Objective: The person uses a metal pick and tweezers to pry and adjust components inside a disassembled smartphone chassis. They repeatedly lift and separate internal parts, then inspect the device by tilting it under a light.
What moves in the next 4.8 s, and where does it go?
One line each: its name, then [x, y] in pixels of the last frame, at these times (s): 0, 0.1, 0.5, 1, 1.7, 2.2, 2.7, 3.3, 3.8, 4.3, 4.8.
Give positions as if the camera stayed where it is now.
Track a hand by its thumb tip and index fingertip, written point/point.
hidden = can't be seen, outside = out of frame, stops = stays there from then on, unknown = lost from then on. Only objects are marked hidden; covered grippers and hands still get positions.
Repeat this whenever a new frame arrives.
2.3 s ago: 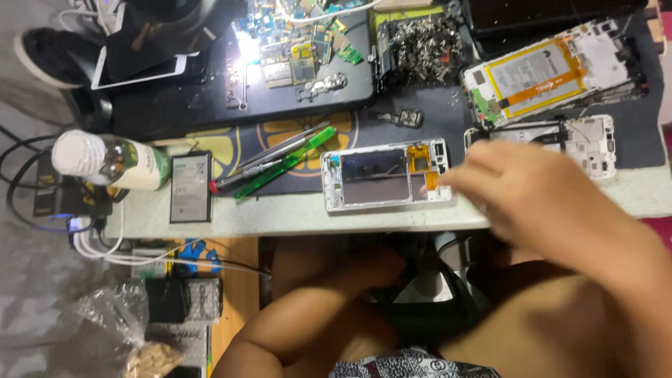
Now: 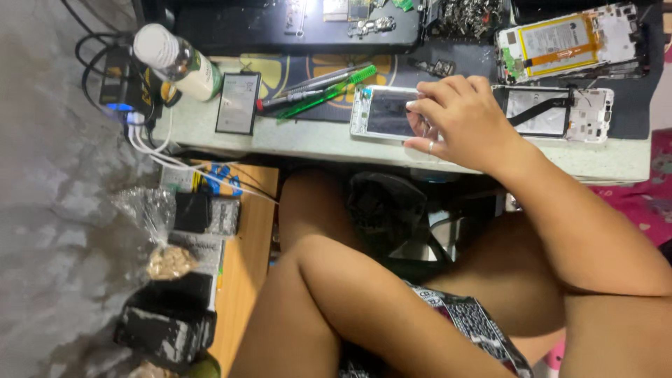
silver craft knife with brass collar: [315, 80] [315, 80] [315, 80] [315, 80] [315, 80] [315, 80] [322, 80] [297, 36] [309, 98] [343, 189] [344, 166]
precision screwdriver with red cap: [294, 99] [294, 99] [294, 99] [294, 99] [294, 93] [298, 69] [302, 72] stops
right hand: [411, 150]/[415, 111] [412, 152]/[416, 111] [414, 147]/[421, 114] [410, 147]/[406, 103] [407, 149]/[410, 109] [410, 154]/[413, 111] [412, 156]/[413, 114] [410, 158]/[412, 119] [408, 156]/[407, 111] [403, 155]/[396, 147] [498, 109]/[504, 107]

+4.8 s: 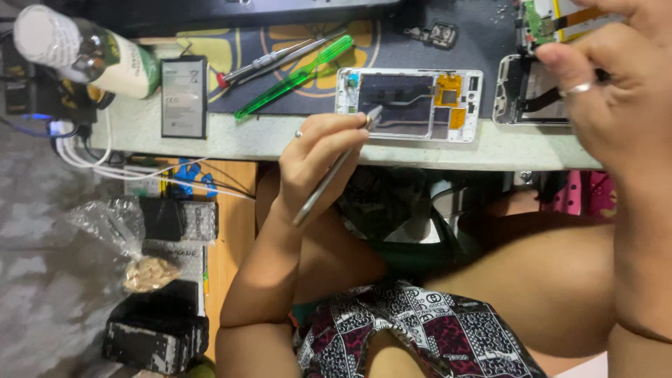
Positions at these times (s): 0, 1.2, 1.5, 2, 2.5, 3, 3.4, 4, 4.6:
white smartphone chassis with screen: [410, 105] [389, 105] [389, 104] [396, 105] [403, 105] [404, 106] stops
silver craft knife with brass collar: [332, 173] [291, 156] [301, 152] [360, 157] [376, 150] [372, 154] [377, 157] [379, 154] [383, 142]
left hand: [363, 137]/[361, 131] [317, 131]/[300, 127] [326, 131]/[311, 125] [375, 137]/[372, 126] [387, 141]/[392, 118] [384, 139]/[391, 118] [386, 144]/[396, 117] [387, 142]/[398, 112] [388, 133]/[402, 104]
right hand: [538, 85]/[547, 82] [419, 151]/[420, 98] [415, 153]/[417, 96] [420, 152]/[413, 93] [421, 151]/[412, 91] [423, 153]/[412, 91] [425, 155]/[414, 94] [424, 150]/[416, 96] [418, 151]/[417, 72]

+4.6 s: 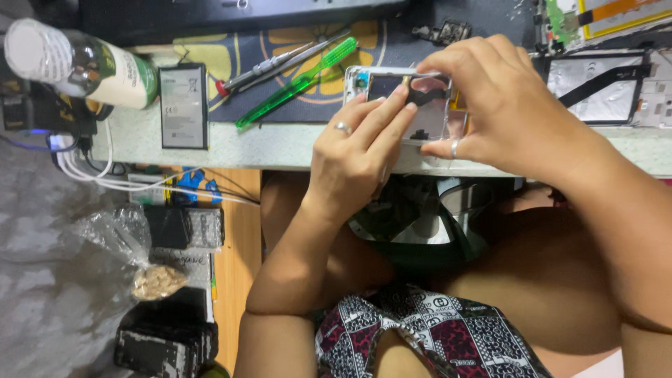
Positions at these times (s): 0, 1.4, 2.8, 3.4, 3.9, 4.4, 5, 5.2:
white smartphone chassis with screen: [418, 105] [427, 137] [426, 106] [428, 106] [428, 108] [430, 106] [426, 110] [427, 112]
silver craft knife with brass collar: [390, 142] [393, 183] [393, 153] [393, 152] [399, 152] [396, 142] stops
long flat metal pry tool: [294, 59] [289, 72] outside outside [481, 42] [483, 46] [477, 44] [487, 40]
left hand: [396, 134]/[410, 103] [413, 138]/[411, 121] [419, 135]/[410, 114] [420, 140]/[413, 113] [412, 142]/[415, 111] [399, 137]/[409, 109] [427, 150]/[413, 117] [418, 157]/[413, 121]
right hand: [427, 150]/[426, 68] [316, 55]/[320, 52] [542, 37]/[555, 14] outside/[566, 26] [447, 57]/[443, 24] [449, 54]/[441, 41] [455, 52]/[431, 50] [470, 45]/[437, 47]

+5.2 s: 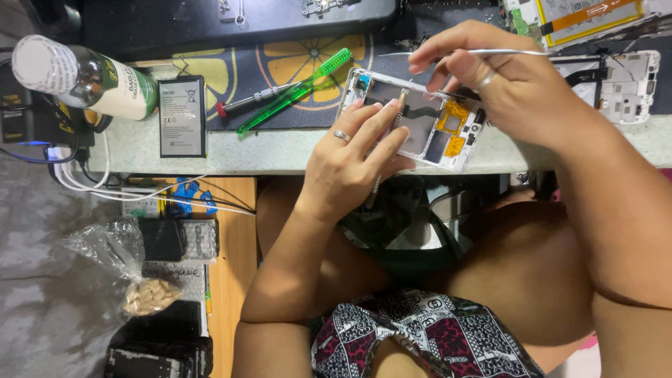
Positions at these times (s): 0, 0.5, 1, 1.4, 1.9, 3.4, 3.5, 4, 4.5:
white smartphone chassis with screen: [416, 120] [409, 126] [308, 90] [330, 141] [345, 155] [331, 171] [331, 164] [334, 139] [371, 78]
silver craft knife with brass collar: [386, 149] [367, 148] [266, 144] [283, 145] [314, 147] [313, 157] [311, 152] [294, 143] [278, 135]
long flat metal pry tool: [467, 53] [488, 54] [551, 24] [529, 51] [534, 95] [522, 159] [524, 146] [517, 130] [561, 45]
left hand: [409, 162]/[403, 128] [393, 145]/[383, 130] [304, 139]/[290, 94] [321, 167]/[311, 150] [300, 167]/[314, 156] [296, 170]/[309, 165] [298, 166]/[309, 161] [337, 162]/[319, 147] [272, 121]/[306, 101]
right hand: [452, 57]/[422, 59] [511, 60]/[459, 66] [523, 33]/[497, 30] [520, 68]/[488, 66] [491, 113]/[471, 118] [442, 173]/[439, 144] [433, 162]/[431, 140] [406, 136]/[412, 128] [441, 75]/[453, 71]

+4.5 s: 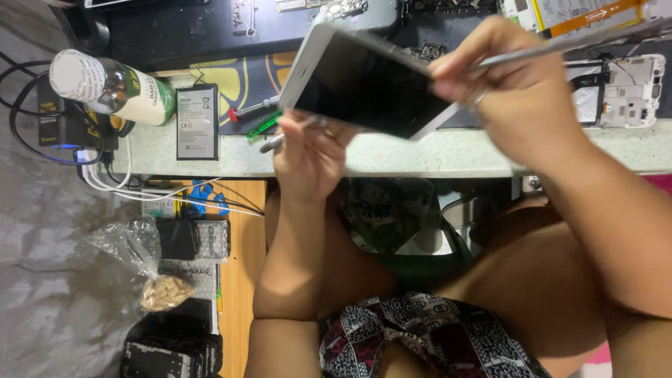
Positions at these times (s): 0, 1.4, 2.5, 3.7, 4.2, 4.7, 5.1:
white smartphone chassis with screen: [373, 82] [385, 103] [394, 104] [392, 109] [390, 111] stops
silver craft knife with brass collar: [286, 136] [320, 148] [344, 169] [326, 155] [327, 150] stops
long flat metal pry tool: [556, 47] [517, 80] [519, 108] [522, 86] [482, 118] [441, 194] [463, 116]
left hand: [281, 123]/[313, 104] [352, 143]/[301, 128] [374, 136]/[342, 132] [367, 131]/[333, 129] [368, 131]/[338, 124] stops
right hand: [440, 78]/[452, 74] [442, 94]/[440, 93] [438, 108]/[439, 102] [435, 105]/[430, 100] [418, 119]/[416, 108] [405, 135]/[400, 128] [397, 109]/[407, 100]

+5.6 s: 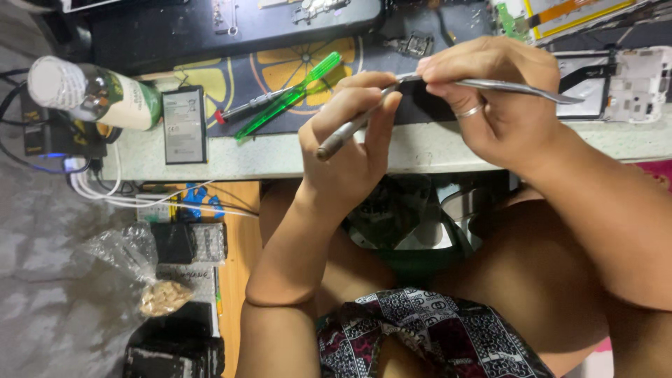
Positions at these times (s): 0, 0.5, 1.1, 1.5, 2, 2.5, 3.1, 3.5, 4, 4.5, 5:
white smartphone chassis with screen: [410, 81] [398, 84] [393, 89] [391, 88] [388, 90] [397, 91] [399, 97] [393, 98] [387, 101] [379, 98] [375, 98]
silver craft knife with brass collar: [357, 123] [338, 129] [328, 137] [334, 134] [328, 125] [326, 122] [327, 120] [325, 121] [335, 128] [317, 147] [313, 137]
long flat metal pry tool: [504, 87] [496, 90] [488, 87] [486, 79] [485, 94] [524, 70] [531, 78] [493, 112] [467, 162] [493, 111] [492, 110]
left hand: [393, 100]/[371, 97] [383, 101]/[351, 96] [376, 109]/[347, 109] [376, 106]/[344, 106] [373, 104]/[342, 100] [375, 103]/[343, 99] [376, 106]/[344, 98] [376, 107]/[344, 99] [378, 112]/[350, 106] [368, 118]/[335, 120] [367, 117]/[332, 111]
right hand: [432, 78]/[436, 76] [425, 81]/[431, 81] [422, 81]/[423, 75] [427, 77]/[421, 78] [416, 82]/[412, 78] [440, 79]/[451, 73] [448, 88]/[462, 81] [424, 101]/[435, 92] [394, 120]/[409, 106] [413, 100]/[418, 94] [415, 100]/[420, 94]

